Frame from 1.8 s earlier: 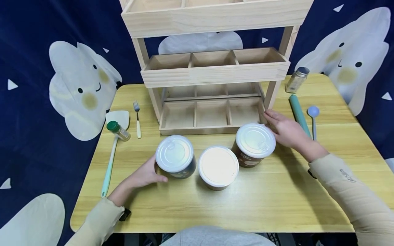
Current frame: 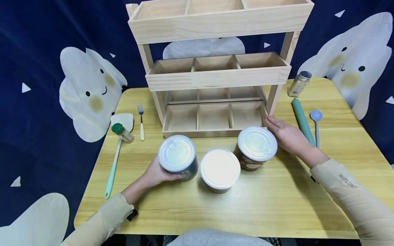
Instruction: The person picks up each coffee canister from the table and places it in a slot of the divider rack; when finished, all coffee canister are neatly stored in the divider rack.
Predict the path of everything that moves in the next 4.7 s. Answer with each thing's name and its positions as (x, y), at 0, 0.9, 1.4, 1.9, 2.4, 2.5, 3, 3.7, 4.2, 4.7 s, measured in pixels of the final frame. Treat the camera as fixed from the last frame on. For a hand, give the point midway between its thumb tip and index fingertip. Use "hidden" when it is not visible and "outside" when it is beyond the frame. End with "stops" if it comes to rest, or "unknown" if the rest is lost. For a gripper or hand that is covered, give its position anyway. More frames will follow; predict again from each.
blue coffee canister with white lid: (179, 158) (173, 130) (175, 121) (176, 115) (177, 110) (177, 109) (177, 109) (180, 109) stops
left hand: (176, 159) (173, 130) (174, 118) (175, 111) (174, 106) (174, 105) (175, 106) (178, 109) (177, 110) (169, 134)

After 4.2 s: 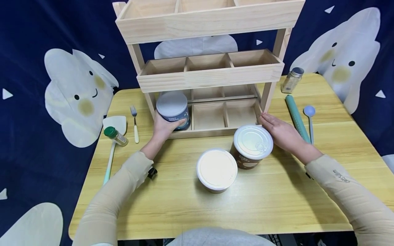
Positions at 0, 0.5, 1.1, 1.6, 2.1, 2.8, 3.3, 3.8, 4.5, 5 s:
reddish-brown coffee canister with white lid: (217, 171) (217, 171) (217, 171) (217, 171) (218, 172) (211, 164) (205, 145) (208, 126) (208, 113) (208, 110)
left hand: (171, 110) (164, 136) (205, 167) (214, 174) (215, 175) (208, 166) (203, 144) (207, 124) (206, 109) (207, 105)

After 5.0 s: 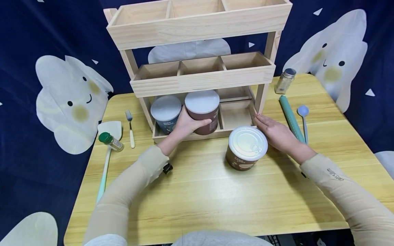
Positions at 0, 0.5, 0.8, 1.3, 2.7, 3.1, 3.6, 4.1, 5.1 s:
brown labeled coffee canister with white lid: (246, 148) (246, 148) (246, 148) (246, 148) (246, 148) (246, 148) (246, 148) (246, 149) (241, 124)
left hand: (201, 108) (203, 104) (203, 106) (205, 109) (206, 145) (232, 151) (244, 147) (245, 149) (238, 120)

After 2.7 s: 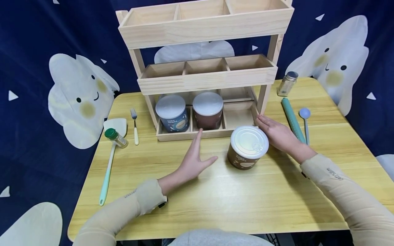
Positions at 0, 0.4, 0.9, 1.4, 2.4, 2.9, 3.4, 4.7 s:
brown labeled coffee canister with white lid: (248, 147) (248, 147) (248, 147) (248, 148) (243, 123) (245, 116) (246, 110) (245, 108)
left hand: (209, 143) (233, 149) (245, 146) (246, 147) (240, 119) (244, 112) (246, 105) (243, 105)

